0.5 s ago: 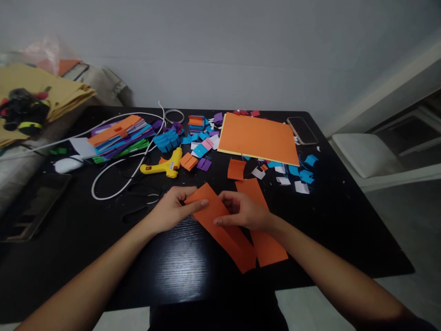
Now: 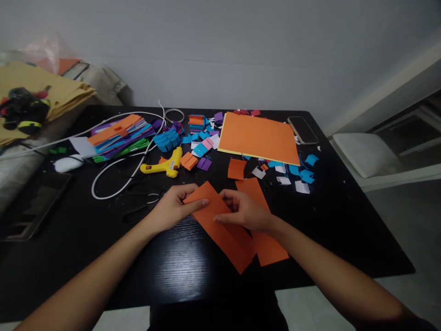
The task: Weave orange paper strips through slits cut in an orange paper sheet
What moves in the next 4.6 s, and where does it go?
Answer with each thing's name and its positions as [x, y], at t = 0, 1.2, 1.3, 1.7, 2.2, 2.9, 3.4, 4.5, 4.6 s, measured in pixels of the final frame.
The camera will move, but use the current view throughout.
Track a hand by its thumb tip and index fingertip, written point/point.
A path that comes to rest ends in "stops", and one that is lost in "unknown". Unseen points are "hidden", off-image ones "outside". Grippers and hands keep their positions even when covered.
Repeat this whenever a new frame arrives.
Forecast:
orange paper rectangle: [221, 226] [210, 211] [209, 210] [214, 215] [205, 204] [202, 200] [202, 200] [214, 216] [214, 216]
left hand: [211, 201]/[207, 203] [201, 186]/[195, 179] [199, 184]/[193, 177] [206, 195]/[199, 187] [197, 186]/[192, 179] [192, 180]/[191, 175] [191, 180]/[191, 175] [208, 196]/[203, 188] [209, 195]/[203, 188]

